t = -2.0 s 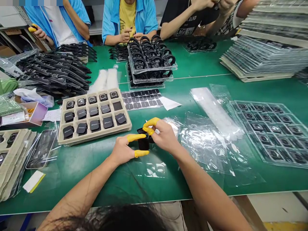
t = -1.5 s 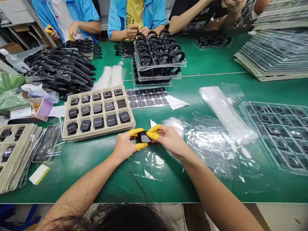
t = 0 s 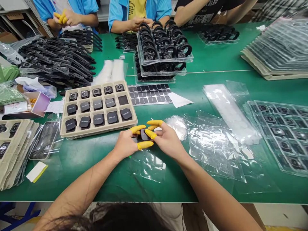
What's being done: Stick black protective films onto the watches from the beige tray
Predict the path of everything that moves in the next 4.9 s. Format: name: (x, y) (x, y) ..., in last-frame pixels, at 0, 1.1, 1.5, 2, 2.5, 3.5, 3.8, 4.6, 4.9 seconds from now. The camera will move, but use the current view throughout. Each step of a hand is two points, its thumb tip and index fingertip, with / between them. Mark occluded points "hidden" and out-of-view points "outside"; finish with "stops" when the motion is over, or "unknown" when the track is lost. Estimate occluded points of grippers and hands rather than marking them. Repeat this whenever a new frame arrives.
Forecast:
black square watch body: (145, 135) (122, 100) stops
black square watch body: (120, 88) (118, 90) (142, 122) (143, 136) (144, 136) (140, 131) (139, 130) (147, 137) (145, 139)
black protective film: (145, 134) (122, 100) stops
black protective film: hidden (162, 142) (162, 142) (162, 142) (162, 142) (162, 134) (161, 129) (150, 137) (147, 139)
small white wiping cloth: (156, 124) (156, 124) (156, 124) (156, 124) (158, 126) (175, 113) stops
left hand: (150, 144)/(147, 129) (137, 127)/(145, 129) (150, 139)/(146, 126) (149, 144)/(144, 128) (150, 144)/(145, 129) (147, 138)/(139, 124) (146, 137)/(138, 123) (150, 147)/(148, 131) (148, 147)/(148, 131)
right hand: (145, 133)/(147, 125) (114, 91)/(119, 86) (137, 115)/(139, 113) (146, 134)/(146, 133) (164, 126)/(160, 124) (163, 130)/(161, 121) (162, 125)/(160, 122) (150, 134)/(153, 132) (147, 136)/(150, 134)

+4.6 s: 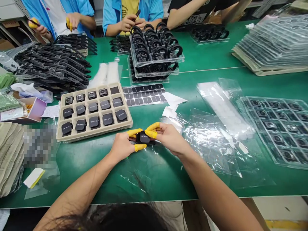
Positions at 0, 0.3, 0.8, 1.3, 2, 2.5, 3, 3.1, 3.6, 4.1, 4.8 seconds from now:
black square watch body: (142, 137) (141, 139) (141, 139) (142, 138) (141, 138) (141, 139) (116, 91) (115, 92) (115, 91) stops
black square watch body: (103, 92) (103, 92) (103, 92) (103, 92) (103, 92) (103, 92) (103, 92) (103, 92) (102, 95) (139, 134) (139, 134)
black protective film: (145, 137) (142, 139) (142, 139) (142, 138) (141, 138) (141, 139) (116, 91) stops
small white wiping cloth: (169, 112) (169, 112) (169, 112) (169, 112) (169, 112) (169, 112) (169, 112) (169, 112) (169, 112) (169, 112) (169, 122)
left hand: (145, 147)/(143, 131) (144, 147)/(143, 132) (144, 147)/(144, 132) (144, 147)/(144, 133) (144, 147)/(144, 133) (140, 137)/(144, 133) (135, 131)/(141, 136) (136, 131)/(142, 138) (134, 135)/(140, 140) (146, 144)/(140, 128) (144, 141)/(139, 128)
right hand: (144, 134)/(147, 132) (142, 136)/(145, 134) (141, 137)/(144, 134) (142, 136)/(143, 134) (140, 136)/(144, 133) (140, 138)/(140, 132) (116, 89)/(116, 87) (114, 90)/(114, 87) (99, 93)/(104, 88) (141, 130)/(142, 130) (162, 125)/(165, 121)

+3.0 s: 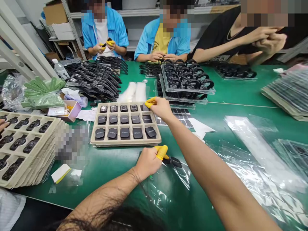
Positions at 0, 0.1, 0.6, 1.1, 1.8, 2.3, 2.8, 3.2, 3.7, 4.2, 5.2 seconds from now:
black square watch body: (134, 108) (134, 108) (133, 108) (168, 153) (167, 153) (167, 154) (168, 153) (167, 150) (166, 150) (168, 156) (170, 157)
black protective film: (176, 162) (176, 162) (176, 162) (176, 162) (176, 162) (176, 162) (176, 156) (177, 152) (214, 151) (172, 157) (170, 157)
small white wiping cloth: (198, 135) (198, 135) (198, 135) (198, 135) (197, 147) (175, 150) (170, 146) (189, 140) stops
left hand: (165, 149)/(170, 155) (165, 149)/(170, 158) (162, 153)/(167, 159) (174, 165)/(167, 146) (173, 162)/(166, 146) (172, 164)/(167, 148) (174, 165)/(167, 147) (172, 160)/(165, 144) (174, 160)/(164, 143) (173, 166)/(169, 149) (173, 166)/(171, 150)
right hand: (148, 105)/(147, 103) (145, 105)/(144, 103) (131, 105)/(135, 102) (171, 149)/(171, 149) (193, 149)/(194, 146) (182, 147)/(178, 147) (179, 148)/(174, 149) (182, 151)/(179, 146) (216, 149)/(212, 148) (175, 155)/(175, 152) (172, 156)/(172, 145)

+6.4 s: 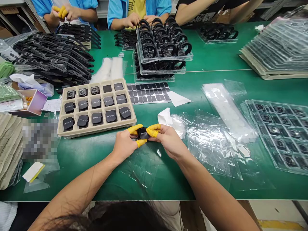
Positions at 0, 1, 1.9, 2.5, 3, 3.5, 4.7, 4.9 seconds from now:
black square watch body: (142, 133) (142, 133) (142, 124) (120, 102) (106, 88) stops
black square watch body: (95, 90) (95, 90) (95, 90) (82, 95) (129, 115) (143, 136) (143, 132) (137, 136)
black protective film: (142, 133) (142, 133) (142, 124) (120, 102) (106, 88) stops
small white wiping cloth: (165, 117) (165, 117) (165, 117) (165, 117) (165, 117) (165, 117) (161, 117) (139, 135)
right hand: (145, 131)/(147, 131) (144, 132)/(147, 130) (138, 121)/(139, 117) (90, 95)/(94, 92) (128, 109)/(126, 107) unknown

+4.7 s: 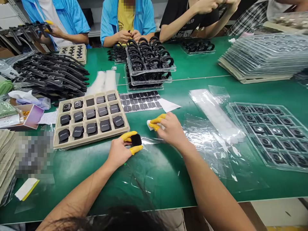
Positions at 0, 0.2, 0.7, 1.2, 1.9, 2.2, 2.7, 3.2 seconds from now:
black square watch body: (136, 140) (131, 144) (138, 142) stops
black protective film: hidden hidden hidden (145, 137) (140, 142) stops
small white wiping cloth: (152, 124) (131, 143) (157, 126) stops
right hand: (151, 127)/(148, 128) (139, 139)/(137, 140) (145, 139)/(140, 136) (143, 133)/(144, 133) (141, 141)/(142, 138) (140, 141)/(142, 138) stops

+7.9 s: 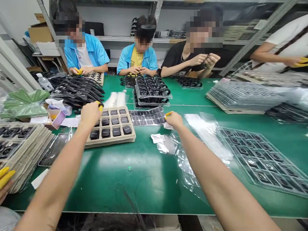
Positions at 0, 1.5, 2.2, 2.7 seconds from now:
black square watch body: (98, 112) (139, 149) stops
full sheet of black protective films: (148, 116) (161, 164) (142, 172) (142, 172)
left hand: (106, 111)/(103, 108) (142, 161)/(141, 144) (141, 154)/(138, 139) (142, 154)/(139, 143)
right hand: (165, 118)/(166, 117) (162, 139)/(158, 138) (141, 146)/(138, 144) (164, 139)/(167, 135)

